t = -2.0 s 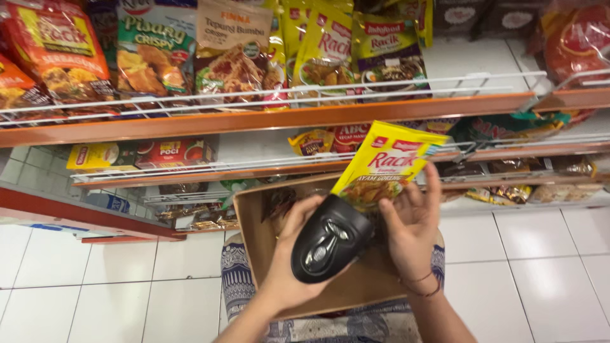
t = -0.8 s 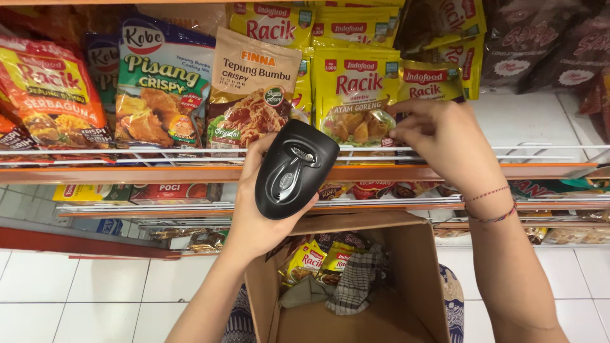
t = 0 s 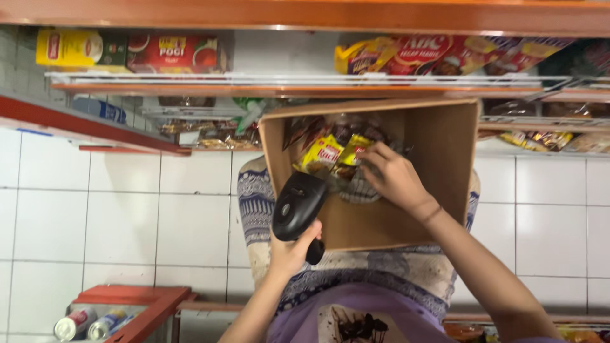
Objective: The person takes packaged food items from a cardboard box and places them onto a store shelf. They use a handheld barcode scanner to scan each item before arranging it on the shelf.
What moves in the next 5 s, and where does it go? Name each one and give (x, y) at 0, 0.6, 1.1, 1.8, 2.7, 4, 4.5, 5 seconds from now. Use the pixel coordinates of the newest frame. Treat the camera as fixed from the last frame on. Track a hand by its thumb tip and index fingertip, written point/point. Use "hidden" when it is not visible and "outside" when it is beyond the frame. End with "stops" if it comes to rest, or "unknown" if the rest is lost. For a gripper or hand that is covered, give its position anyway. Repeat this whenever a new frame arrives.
black handheld barcode scanner: (298, 207) (292, 222) (307, 212) (366, 255) (418, 253) outside outside (318, 180)
yellow Racik Rendang packet: (352, 155) (346, 154) (392, 182) (461, 209) (429, 168) outside outside outside
left hand: (318, 225)/(315, 221) (309, 236)/(307, 234) (323, 233)/(321, 211) (389, 281)/(368, 234) (433, 288)/(438, 237) (446, 27)/outside (452, 40)/outside (338, 204)/(328, 191)
right hand: (362, 170)/(359, 155) (358, 154)/(357, 152) (416, 184)/(423, 188) (533, 240)/(441, 172) (445, 195)/(450, 159) outside outside (439, 133)/(439, 119)

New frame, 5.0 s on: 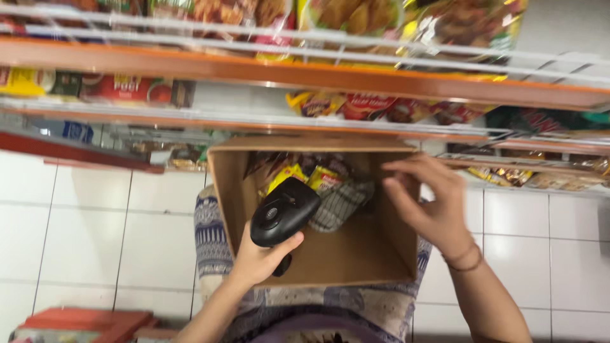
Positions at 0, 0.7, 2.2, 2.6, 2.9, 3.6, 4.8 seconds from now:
black handheld barcode scanner: (284, 213) (248, 242) (299, 310) (309, 319) (325, 299) (349, 101) (293, 180)
yellow Racik Rendang packet: (324, 181) (309, 193) (380, 239) (375, 228) (379, 213) outside outside
left hand: (301, 238)/(294, 224) (263, 260)/(264, 251) (311, 334)/(306, 302) outside/(321, 307) (340, 329)/(339, 284) (360, 139)/(367, 88) (300, 209)/(303, 177)
right hand: (390, 180)/(389, 169) (315, 183)/(314, 183) (433, 268)/(364, 206) (374, 232)/(364, 204) (391, 234)/(407, 200) (608, 26)/outside (499, 102)/(543, 78)

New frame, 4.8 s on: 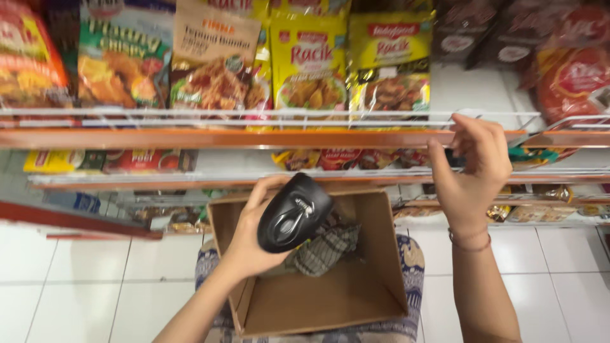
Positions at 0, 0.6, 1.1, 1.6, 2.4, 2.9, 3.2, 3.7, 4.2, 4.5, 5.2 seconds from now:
black handheld barcode scanner: (294, 213) (254, 308) (236, 303) (235, 302) (286, 339) (275, 330) (271, 340) outside (308, 340) (290, 283) (257, 139)
yellow Racik Ayam Goreng packet: (285, 237) (285, 237) (285, 240) (288, 249) (374, 319) (343, 301) (335, 311) (347, 299) (331, 261) (341, 217) (339, 58)
left hand: (302, 238)/(301, 210) (269, 331)/(263, 314) (253, 321)/(252, 313) (252, 319)/(251, 309) outside/(300, 334) outside/(296, 317) outside/(287, 328) outside outside/(319, 326) (313, 310)/(295, 261) (274, 165)/(265, 132)
right hand: (433, 140)/(453, 121) (297, 254)/(290, 239) (299, 240)/(301, 231) (309, 246)/(307, 242) (371, 281)/(342, 245) (371, 300)/(325, 282) (372, 330)/(316, 274) (383, 331)/(332, 262) (348, 284)/(360, 246) (353, 240)/(355, 225) (366, 89)/(376, 82)

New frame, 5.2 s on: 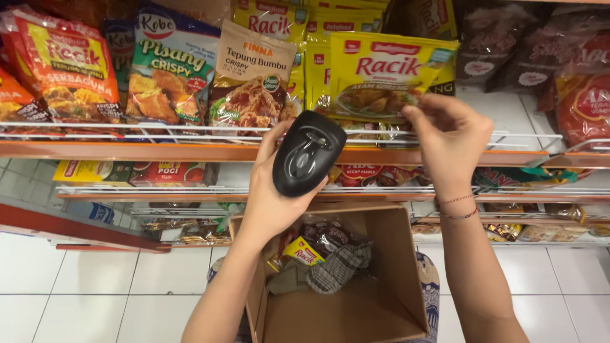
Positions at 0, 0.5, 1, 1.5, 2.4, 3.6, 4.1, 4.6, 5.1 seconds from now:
black handheld barcode scanner: (308, 154) (306, 160) (309, 166) (280, 222) (280, 310) (309, 339) outside outside outside
yellow Racik Ayam Goreng packet: (389, 78) (350, 84) (344, 87) (334, 90) stops
yellow Racik Ayam Goreng packet: (298, 253) (298, 253) (298, 253) (298, 253) (297, 255) (375, 307) (388, 319) (405, 314) (363, 290)
left hand: (324, 180)/(316, 148) (323, 181)/(317, 156) (324, 183)/(322, 160) (303, 244)/(283, 209) (292, 332)/(292, 328) outside/(332, 340) outside/(339, 342) outside outside/(333, 333)
right hand: (411, 107)/(421, 101) (386, 109)/(392, 100) (380, 115)/(381, 100) (386, 164)/(404, 150) (309, 260)/(312, 237) (407, 292)/(397, 288) outside/(359, 289) outside/(380, 275) (387, 290)/(373, 274)

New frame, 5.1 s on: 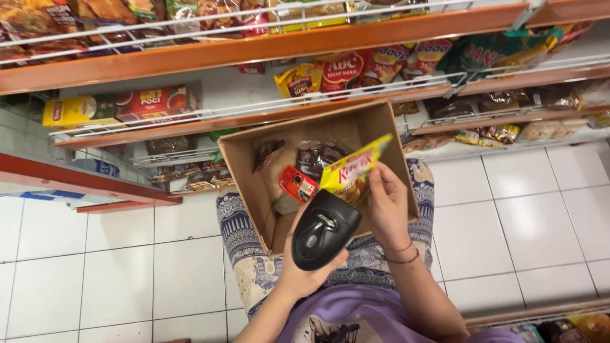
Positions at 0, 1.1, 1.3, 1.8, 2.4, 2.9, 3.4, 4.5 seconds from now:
black handheld barcode scanner: (324, 231) (275, 148) (240, 71) (227, 29) (223, 33) (217, 92) (262, 220) (271, 239)
yellow Racik Ayam Goreng packet: (353, 173) (322, 94) outside outside outside (278, 28) stops
left hand: (347, 255)/(324, 206) (303, 172)/(285, 128) (275, 96)/(228, 19) (257, 49)/outside (252, 54)/(237, 39) (248, 110)/(242, 97) (280, 234)/(279, 230) (285, 256)/(285, 241)
right hand: (376, 170)/(362, 160) (342, 131)/(343, 111) (357, 44)/(369, 33) outside outside outside (309, 182)/(306, 165) (317, 173)/(320, 172)

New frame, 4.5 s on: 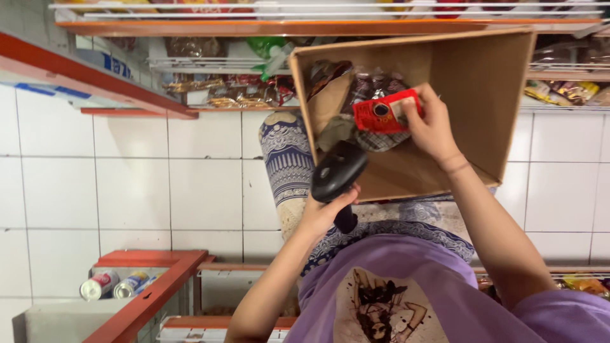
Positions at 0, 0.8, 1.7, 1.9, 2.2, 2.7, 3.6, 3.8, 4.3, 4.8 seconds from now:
black handheld barcode scanner: (338, 172) (388, 209) (442, 274) (449, 272) (451, 258) (419, 174) outside outside outside (313, 145)
red ABC sauce sachet: (386, 111) (440, 124) (432, 160) (425, 159) (416, 146) (412, 119) outside outside outside outside
left hand: (355, 194)/(354, 177) (414, 250)/(409, 219) (428, 308)/(428, 259) (431, 299)/(432, 253) (437, 288)/(445, 235) (432, 209)/(423, 142) (328, 21)/outside (328, 18)/outside (307, 17)/outside (333, 164)/(332, 152)
right hand: (405, 99)/(406, 98) (454, 229)/(482, 136) (516, 171)/(448, 168) (495, 171)/(442, 172) (474, 187)/(448, 144) (432, 135)/(434, 119) outside outside outside (342, 128)/(339, 113)

